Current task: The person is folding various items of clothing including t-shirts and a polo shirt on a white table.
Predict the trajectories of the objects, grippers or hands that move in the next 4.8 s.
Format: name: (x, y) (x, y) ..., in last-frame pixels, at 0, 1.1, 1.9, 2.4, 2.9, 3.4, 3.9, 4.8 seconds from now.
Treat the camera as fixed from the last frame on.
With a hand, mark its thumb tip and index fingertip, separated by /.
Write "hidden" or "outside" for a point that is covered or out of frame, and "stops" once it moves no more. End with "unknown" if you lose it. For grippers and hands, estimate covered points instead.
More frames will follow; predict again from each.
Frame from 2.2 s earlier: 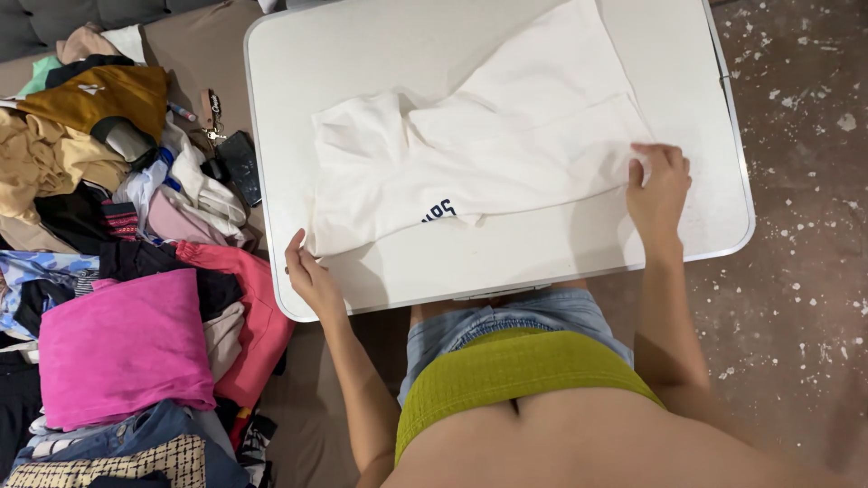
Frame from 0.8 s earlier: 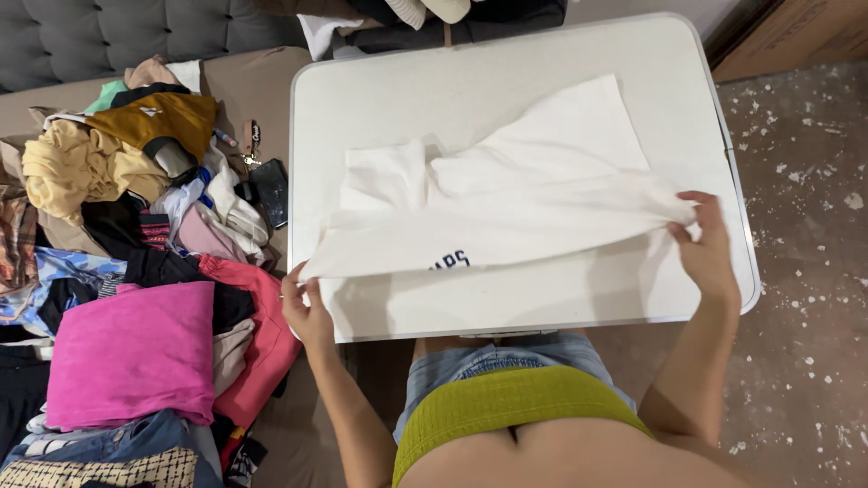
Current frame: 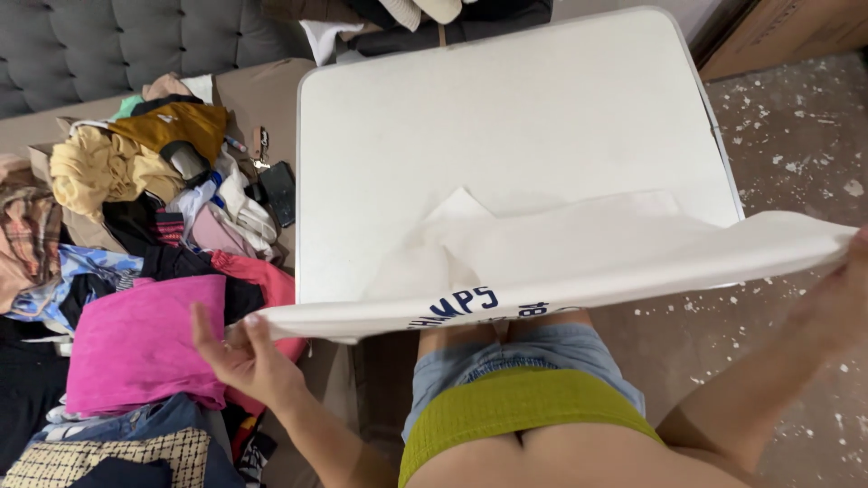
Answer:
white t-shirt with navy wolf print: (529, 268) (512, 157) (512, 187) (508, 195) (510, 192) (517, 192) (510, 182) (511, 187)
left hand: (251, 314)/(204, 303) (342, 253)/(344, 241) (345, 293)/(344, 285) (343, 295)/(332, 279) (387, 194)/(380, 178) (387, 175)/(383, 168) (373, 265)/(379, 256) (426, 245)/(419, 214)
right hand: (856, 239)/(850, 241) (676, 191)/(695, 179) (667, 235)/(681, 222) (602, 231)/(607, 208) (459, 182)/(460, 159) (444, 185)/(452, 172) (464, 254)/(453, 252) (453, 236)/(447, 211)

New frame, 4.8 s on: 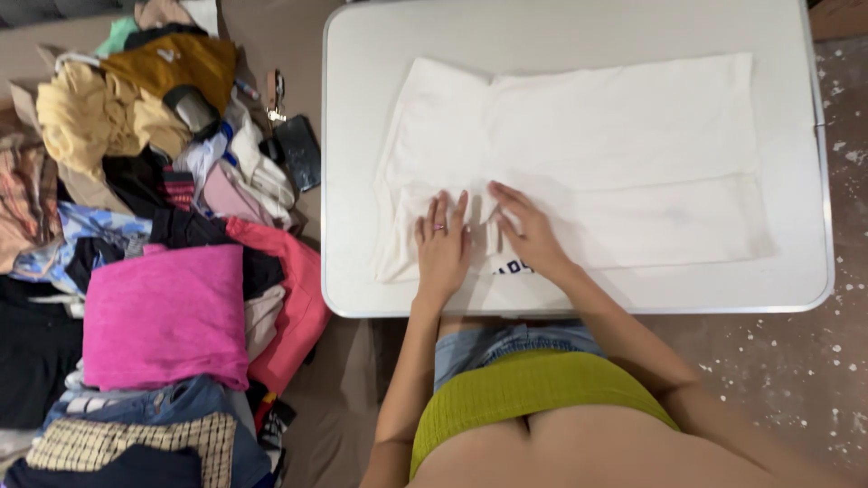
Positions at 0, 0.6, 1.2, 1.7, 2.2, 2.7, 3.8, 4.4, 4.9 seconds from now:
white t-shirt with navy wolf print: (572, 165) (561, 176) (573, 191) (568, 196) (567, 204) (574, 198) (584, 209) (591, 211) (582, 214)
left hand: (467, 227)/(461, 191) (411, 94)/(391, 76) (380, 134)/(378, 144) (400, 236)/(396, 238) (417, 222)/(403, 208) (411, 228)/(408, 214) (499, 220)/(494, 188) (601, 225)/(596, 182) (582, 210)/(578, 179)
right hand: (498, 218)/(492, 188) (703, 80)/(709, 46) (778, 139)/(763, 129) (738, 232)/(717, 220) (628, 209)/(618, 192) (498, 211)/(488, 198) (702, 204)/(729, 179) (732, 213)/(762, 190) (732, 208)/(770, 158)

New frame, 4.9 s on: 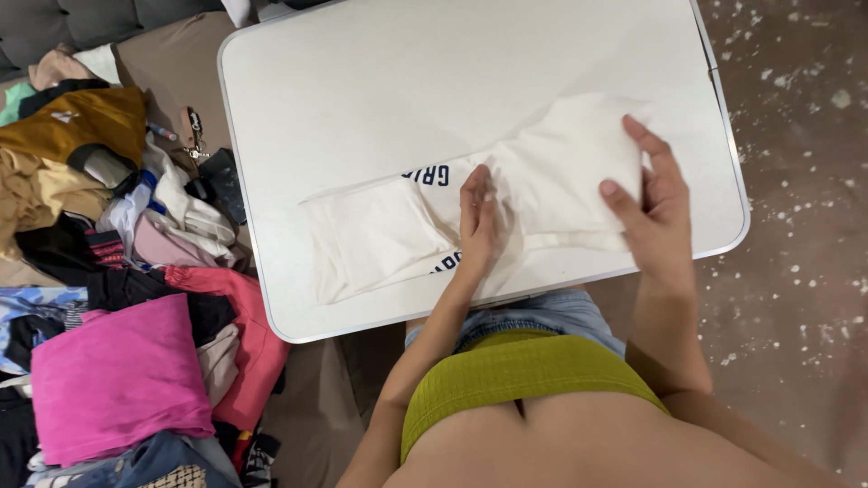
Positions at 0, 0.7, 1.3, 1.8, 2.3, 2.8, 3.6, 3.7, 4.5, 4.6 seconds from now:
white t-shirt with navy wolf print: (481, 206) (383, 223) (355, 233) (387, 223) (382, 228) (422, 203) (453, 213) (454, 213) (472, 258) (471, 262)
left hand: (489, 199)/(481, 169) (327, 243)/(336, 234) (332, 237)/(301, 209) (366, 216)/(345, 190) (372, 250)/(337, 225) (349, 181)/(388, 165) (420, 209)/(410, 181) (421, 210)/(411, 182) (447, 262)/(418, 219) (447, 268)/(417, 224)
right hand: (602, 181)/(628, 126) (327, 281)/(313, 242) (388, 218)/(373, 200) (432, 188)/(439, 157) (443, 201)/(456, 141) (439, 289)/(376, 259) (468, 198)/(496, 156) (466, 191)/(504, 150) (492, 217)/(498, 188) (498, 216)/(501, 190)

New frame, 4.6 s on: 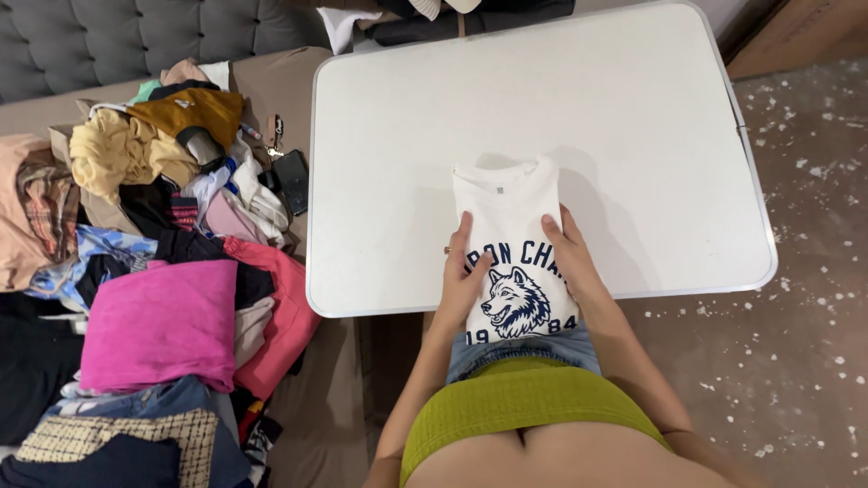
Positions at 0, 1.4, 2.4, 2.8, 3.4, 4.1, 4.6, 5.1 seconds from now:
white t-shirt with navy wolf print: (513, 252) (533, 150) outside outside outside outside hidden hidden
left hand: (490, 256)/(469, 214) (500, 154)/(474, 101) outside outside outside (315, 258)/(295, 234) (228, 439)/(205, 429) outside
right hand: (541, 220)/(545, 204) (591, 107)/(582, 89) outside outside outside (325, 182)/(311, 144) (238, 352)/(201, 329) outside

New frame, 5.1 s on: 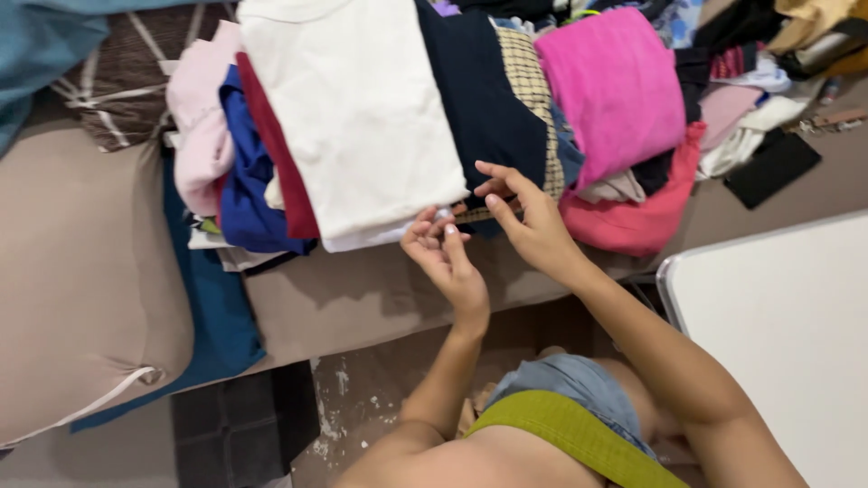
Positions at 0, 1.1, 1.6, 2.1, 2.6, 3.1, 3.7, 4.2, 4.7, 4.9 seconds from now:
plain white t-shirt: (355, 108) (482, 184) (791, 479) outside (723, 427) (732, 427) (708, 411) (744, 377) outside outside
left hand: (450, 229)/(432, 220) (422, 240)/(432, 198) (635, 237)/(662, 237) (782, 411)/(762, 379) (690, 317)/(674, 322) (760, 339)/(771, 332) (749, 221)/(788, 198) (793, 166)/(803, 139) outside (708, 240)/(726, 231)
right hand: (490, 199)/(483, 162) (618, 233)/(605, 217) unknown

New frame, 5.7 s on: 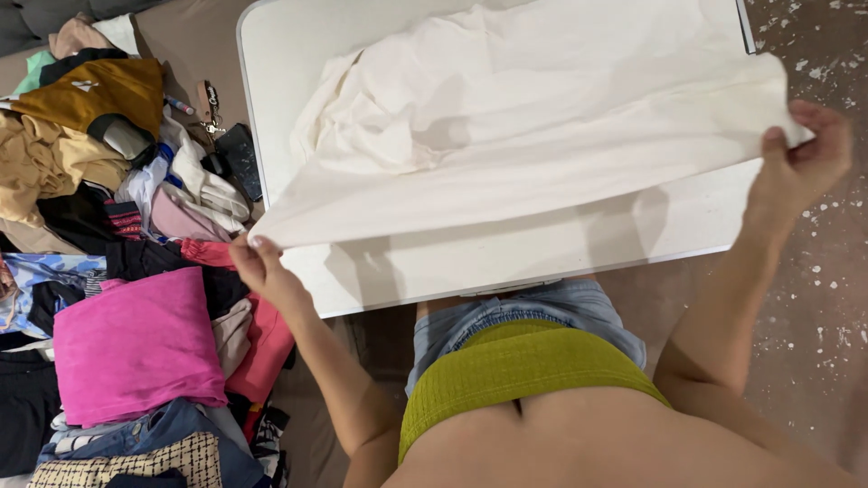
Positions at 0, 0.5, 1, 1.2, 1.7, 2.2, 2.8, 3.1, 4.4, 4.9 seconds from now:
plain white t-shirt: (522, 129) (523, 148) (504, 142) (499, 146) (491, 146) (496, 143) (492, 131) (488, 141) (509, 156) (497, 149)
left hand: (262, 239)/(265, 241) (318, 274)/(288, 251) (381, 224)/(356, 201) (383, 224)/(357, 202) (354, 169)/(343, 152) (350, 133)/(345, 134) (336, 265)/(335, 256) (339, 248)/(321, 237) (384, 237)/(406, 186) (334, 145)/(312, 105)
right hand: (767, 144)/(789, 117) (736, 164)/(743, 140) (686, 131)/(693, 128) (693, 124)/(698, 112) (485, 138)/(480, 146) (423, 169)/(431, 169) (443, 215)/(434, 214) (431, 215)/(430, 214) (655, 128)/(688, 98) (660, 48)/(678, 15)

